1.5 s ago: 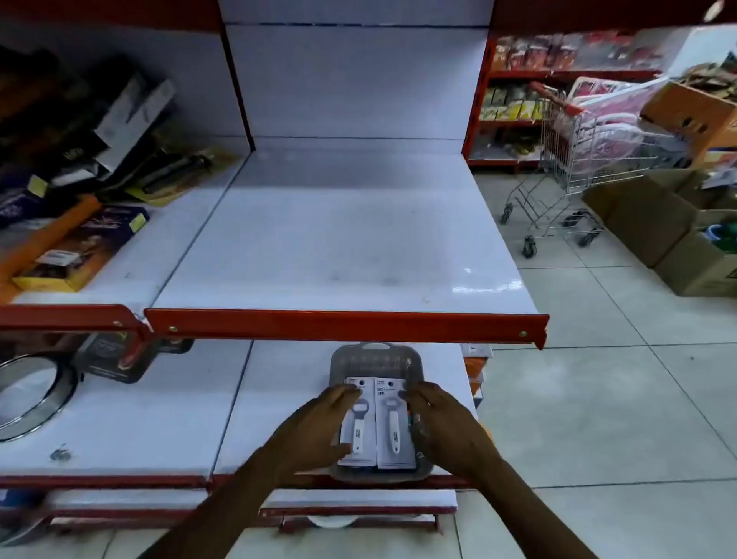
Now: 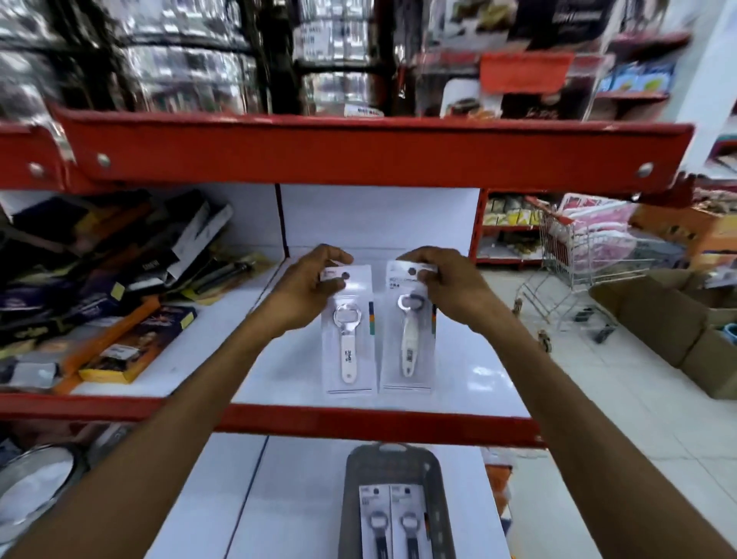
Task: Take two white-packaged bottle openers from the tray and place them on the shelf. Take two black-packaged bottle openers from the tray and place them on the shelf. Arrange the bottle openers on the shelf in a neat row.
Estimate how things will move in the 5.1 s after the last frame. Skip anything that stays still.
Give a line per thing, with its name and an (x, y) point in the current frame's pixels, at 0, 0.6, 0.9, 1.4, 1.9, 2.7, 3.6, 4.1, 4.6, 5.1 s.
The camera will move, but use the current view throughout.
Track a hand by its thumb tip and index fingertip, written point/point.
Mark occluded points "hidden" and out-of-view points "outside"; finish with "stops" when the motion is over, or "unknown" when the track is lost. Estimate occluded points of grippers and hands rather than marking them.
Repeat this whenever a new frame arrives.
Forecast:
white-handled bottle opener pack: (348, 330) (349, 366) (353, 372) (352, 375) stops
white-handled bottle opener pack: (409, 326) (403, 369) (400, 374) stops
black-handled bottle opener pack: (377, 526) (377, 526) (377, 526) (377, 526) (377, 526) (378, 537) (367, 491) (405, 332) (434, 356) (435, 366)
black-handled bottle opener pack: (409, 526) (409, 526) (409, 526) (409, 526) (409, 526) (411, 538) (429, 493) (484, 319) (480, 367) (483, 372)
left hand: (343, 282)/(354, 267) (356, 378)/(361, 338) (357, 398)/(363, 346) (358, 403)/(362, 352) (365, 393)/(363, 335) outside/(388, 477) (366, 485)/(364, 460) (391, 289)/(385, 266) (433, 318)/(415, 298) (441, 374)/(439, 333)
right hand: (429, 280)/(401, 268) (398, 359)/(398, 340) (393, 369)/(393, 347) (392, 373)/(390, 351) (394, 374)/(392, 338) outside/(400, 486) (438, 476)/(433, 464) (512, 266)/(489, 247) (479, 326)/(469, 314) (473, 361)/(475, 346)

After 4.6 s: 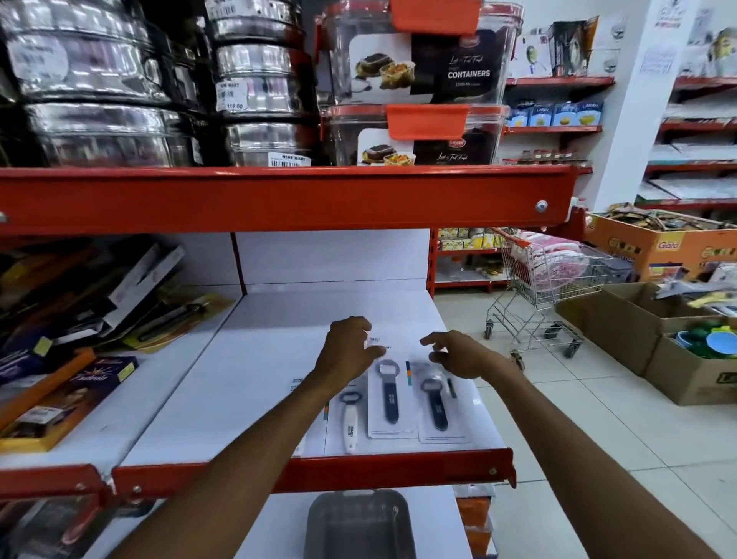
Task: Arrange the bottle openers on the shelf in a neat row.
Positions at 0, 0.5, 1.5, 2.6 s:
black-handled bottle opener pack: (389, 390) (391, 400) (394, 415) (392, 415)
black-handled bottle opener pack: (436, 398) (438, 403) (443, 415) (440, 405)
left hand: (385, 351)/(368, 331) (394, 409)/(394, 365) (395, 429)/(395, 375) (341, 426)/(334, 374)
right hand: (432, 355)/(423, 344) (425, 394)/(429, 377) (428, 409)/(428, 391) (371, 409)/(375, 377)

